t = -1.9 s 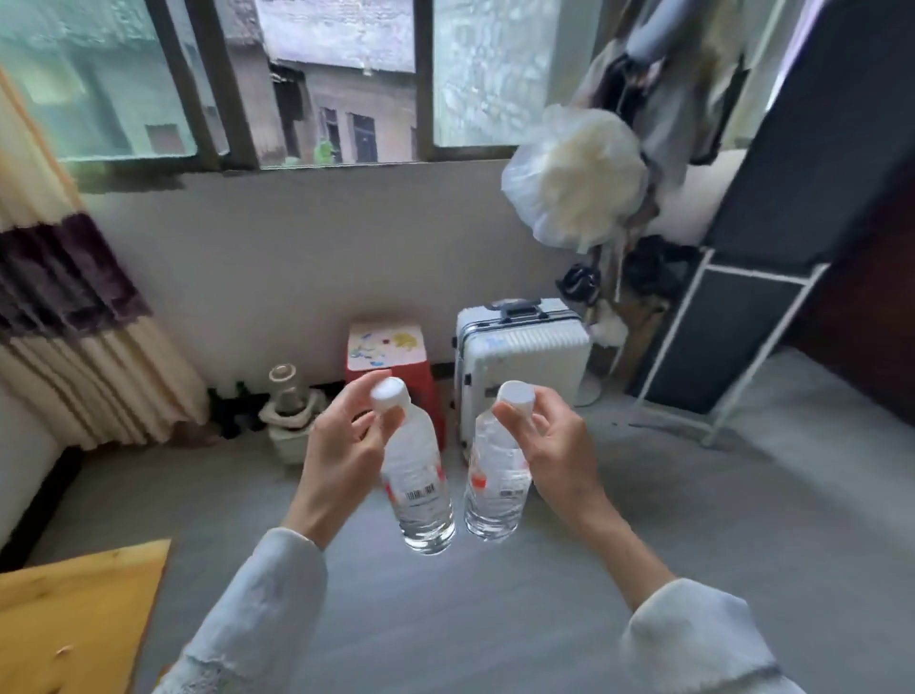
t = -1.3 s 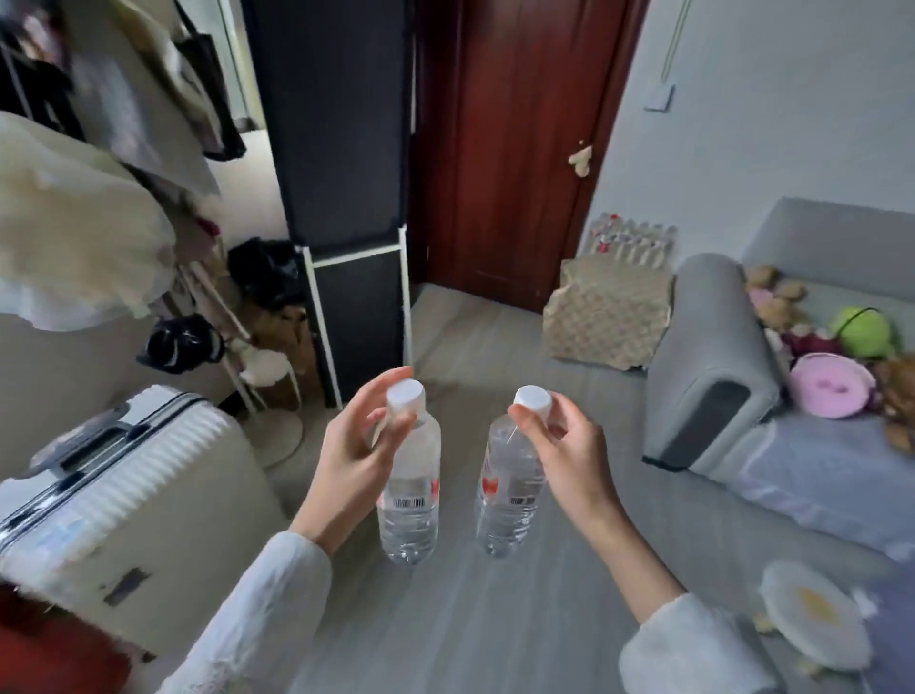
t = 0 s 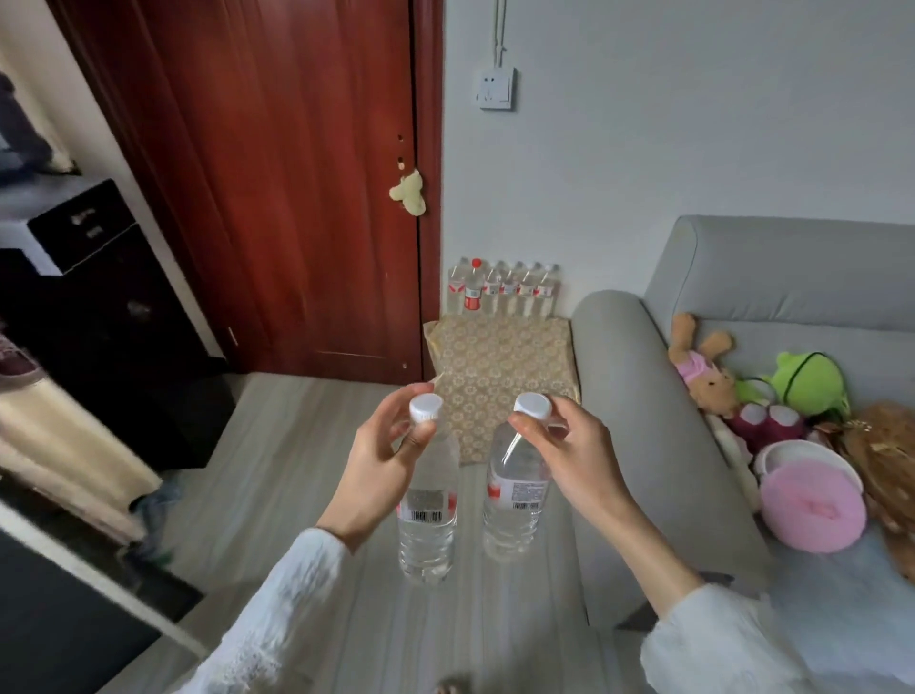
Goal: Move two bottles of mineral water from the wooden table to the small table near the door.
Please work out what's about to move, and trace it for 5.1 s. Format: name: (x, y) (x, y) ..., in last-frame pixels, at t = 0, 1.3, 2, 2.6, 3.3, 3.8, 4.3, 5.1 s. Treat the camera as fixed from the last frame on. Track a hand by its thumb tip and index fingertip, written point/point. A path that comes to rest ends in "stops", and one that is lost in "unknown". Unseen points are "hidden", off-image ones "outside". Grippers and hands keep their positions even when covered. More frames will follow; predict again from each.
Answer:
small clear water bottle with white cap: (426, 494) (470, 254) (472, 276) (477, 278) (477, 278) hidden hidden hidden
small clear water bottle with white cap: (516, 482) (497, 277) (487, 290) (495, 291) (495, 291) hidden hidden hidden
left hand: (438, 419)/(441, 389) (472, 248)/(470, 242) (460, 275)/(475, 269) (466, 267)/(461, 264) (417, 245)/(414, 246) (292, 481)/(285, 466) unknown
right hand: (508, 417)/(515, 410) (493, 254)/(500, 253) (483, 274)/(487, 273) (486, 257)/(491, 256) (442, 235)/(434, 236) (306, 426)/(283, 430) unknown

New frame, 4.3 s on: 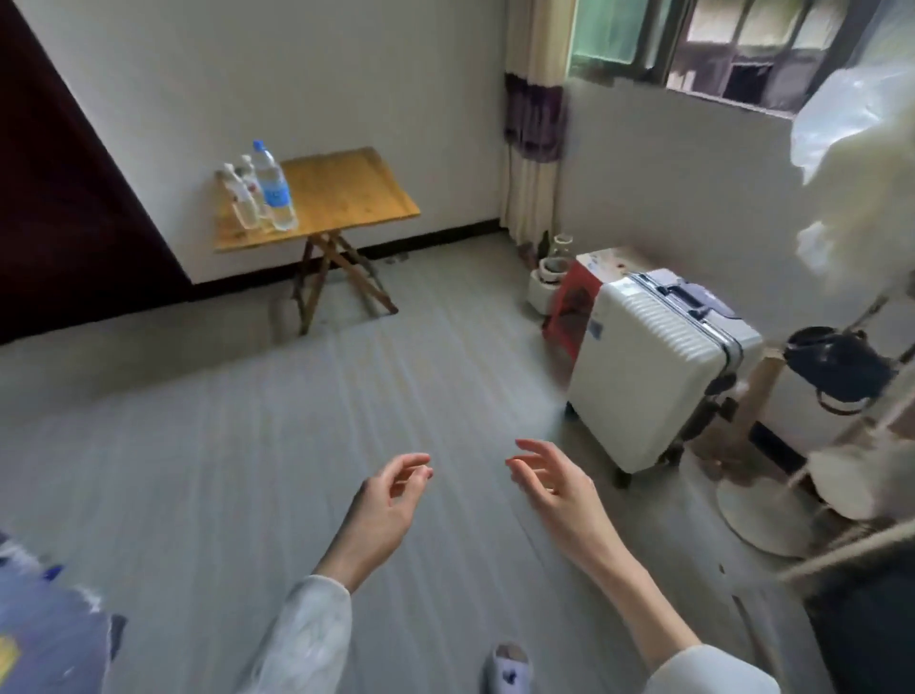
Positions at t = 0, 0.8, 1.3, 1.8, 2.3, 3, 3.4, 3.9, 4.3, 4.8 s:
small clear water bottle with white cap: (242, 200) (242, 200) (242, 200) (242, 200) (222, 201) (228, 211) (254, 157) (339, 141) (384, 179) (462, 294)
small clear water bottle with white cap: (254, 187) (254, 187) (254, 187) (254, 187) (254, 187) (241, 188) (270, 142) (350, 133) (378, 199) (409, 300)
left hand: (424, 469)/(435, 459) (276, 254)/(282, 250) (222, 182)/(227, 177) (204, 139)/(207, 136) (209, 167)/(203, 162) (212, 167)/(211, 168) (238, 110)/(239, 105) (318, 73)/(325, 71) (350, 90)/(370, 101) (454, 206)/(460, 211)
right hand: (510, 464)/(509, 447) (330, 232)/(329, 233) (260, 168)/(262, 169) (236, 126)/(236, 128) (218, 130)/(219, 134) (227, 163)/(237, 163) (256, 111)/(271, 115) (323, 75)/(340, 88) (355, 116)/(378, 144) (409, 212)/(424, 239)

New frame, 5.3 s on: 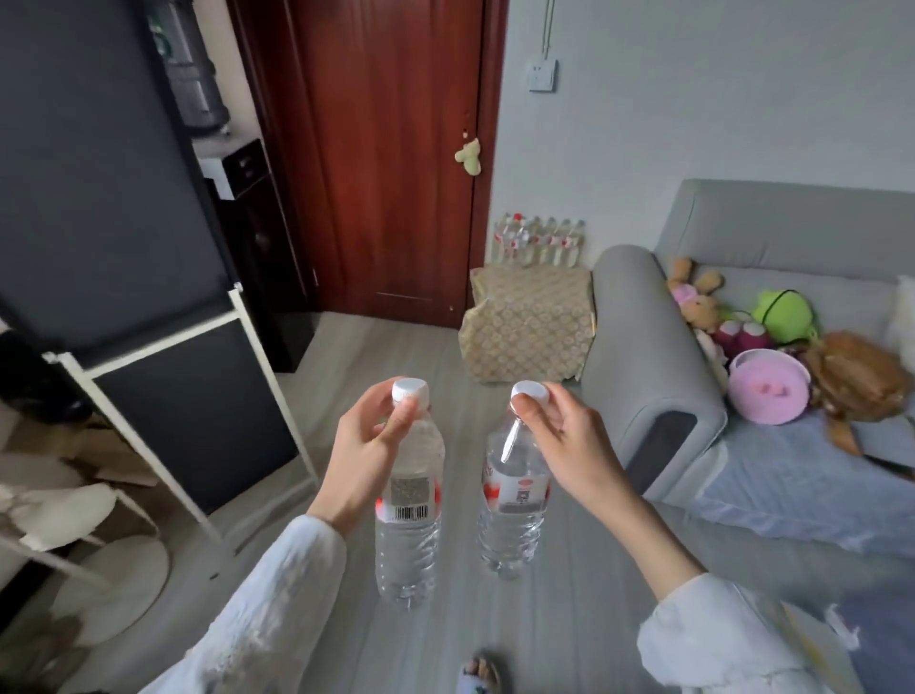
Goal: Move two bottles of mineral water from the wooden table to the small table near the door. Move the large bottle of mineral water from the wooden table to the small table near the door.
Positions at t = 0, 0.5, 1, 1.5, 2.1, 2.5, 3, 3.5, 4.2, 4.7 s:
small clear water bottle with white cap: (409, 497) (491, 291) (507, 203) (530, 186) (549, 191) (544, 209) (543, 210) (548, 201) (559, 165) hidden
small clear water bottle with white cap: (516, 482) (551, 290) (546, 212) (558, 185) (563, 193) (559, 215) (556, 218) (558, 208) (568, 163) hidden
left hand: (418, 395)/(426, 382) (491, 239)/(494, 239) (509, 169)/(510, 171) (530, 168)/(528, 168) (549, 198)/(548, 193) (543, 220)/(549, 216) (535, 226)/(544, 223) (540, 221)/(538, 215) (496, 196)/(491, 196) (547, 257)/(542, 245)
right hand: (511, 400)/(514, 405) (551, 248)/(552, 257) (547, 181)/(551, 190) (556, 167)/(559, 175) (560, 196)/(567, 196) (557, 220)/(561, 220) (551, 227)/(555, 226) (555, 220)/(559, 222) (506, 184)/(503, 188) (526, 239)/(527, 243)

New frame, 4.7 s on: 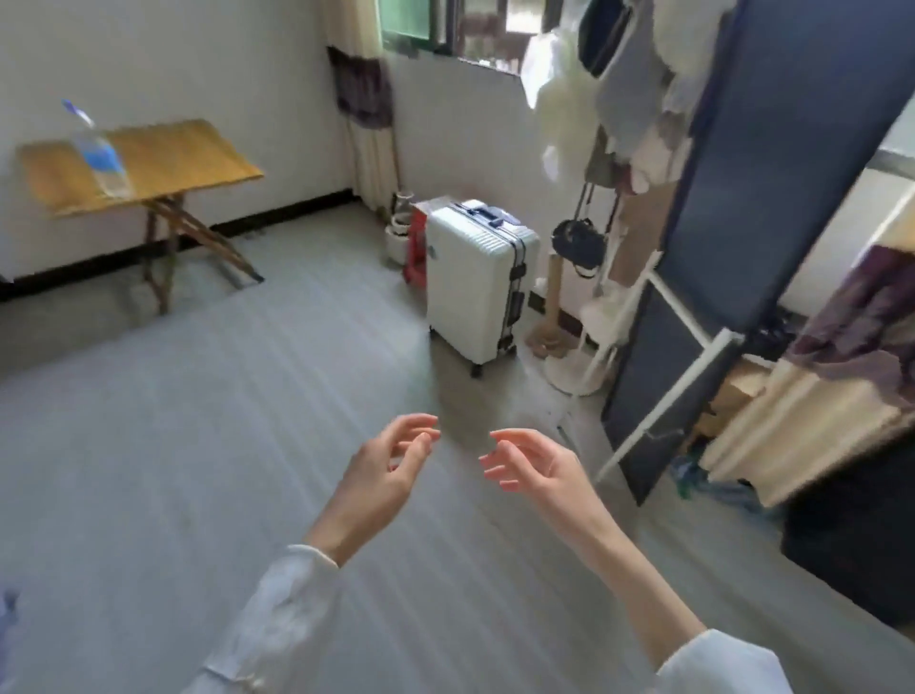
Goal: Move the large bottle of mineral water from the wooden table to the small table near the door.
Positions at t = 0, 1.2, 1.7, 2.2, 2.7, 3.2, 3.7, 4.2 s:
large water bottle with blue cap, handle and label: (100, 155) (100, 155) (100, 155) (100, 155) (100, 155) (59, 161) (123, 148) (185, 169)
left hand: (428, 435)/(444, 424) (24, 201)/(31, 191) outside/(2, 145) (6, 125)/(6, 125) (28, 140)/(9, 139) (29, 118)/(32, 128) (85, 96)/(101, 106) (123, 96)/(153, 110)
right hand: (499, 446)/(486, 441) (93, 172)/(86, 175) (57, 126)/(53, 130) (55, 113)/(53, 116) (44, 141)/(55, 137) (44, 136)/(50, 131) (99, 114)/(110, 110) (128, 110)/(153, 114)

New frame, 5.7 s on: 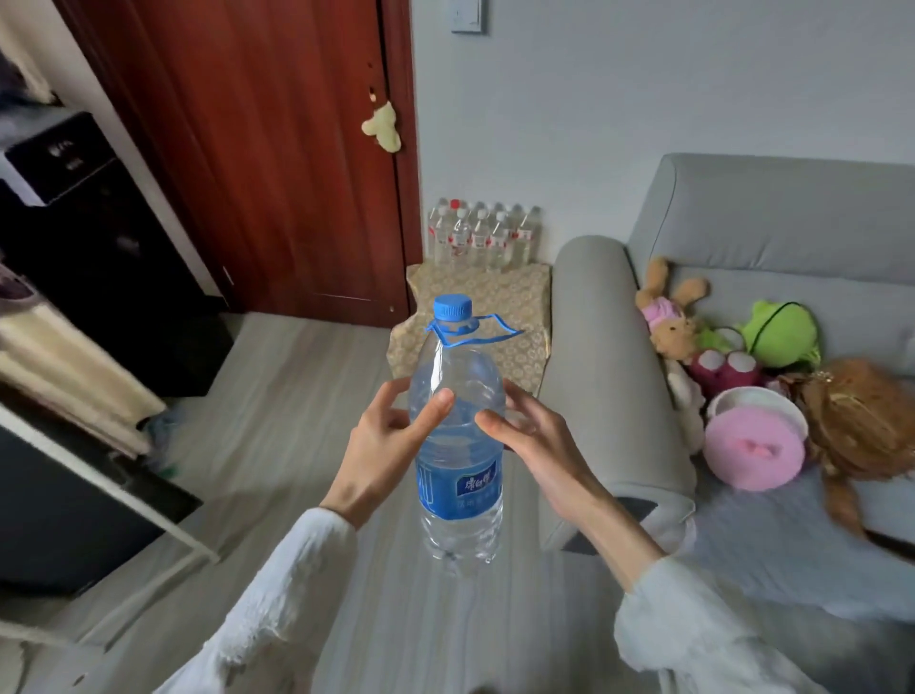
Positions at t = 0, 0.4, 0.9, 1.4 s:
large water bottle with blue cap, handle and label: (459, 441) (462, 294) (481, 208) (525, 205)
left hand: (453, 395)/(435, 388) (459, 240)/(449, 252) (483, 163)/(474, 174) (527, 181)/(517, 182)
right hand: (475, 417)/(472, 384) (471, 260)/(470, 243) (489, 181)/(492, 168) (532, 189)/(533, 183)

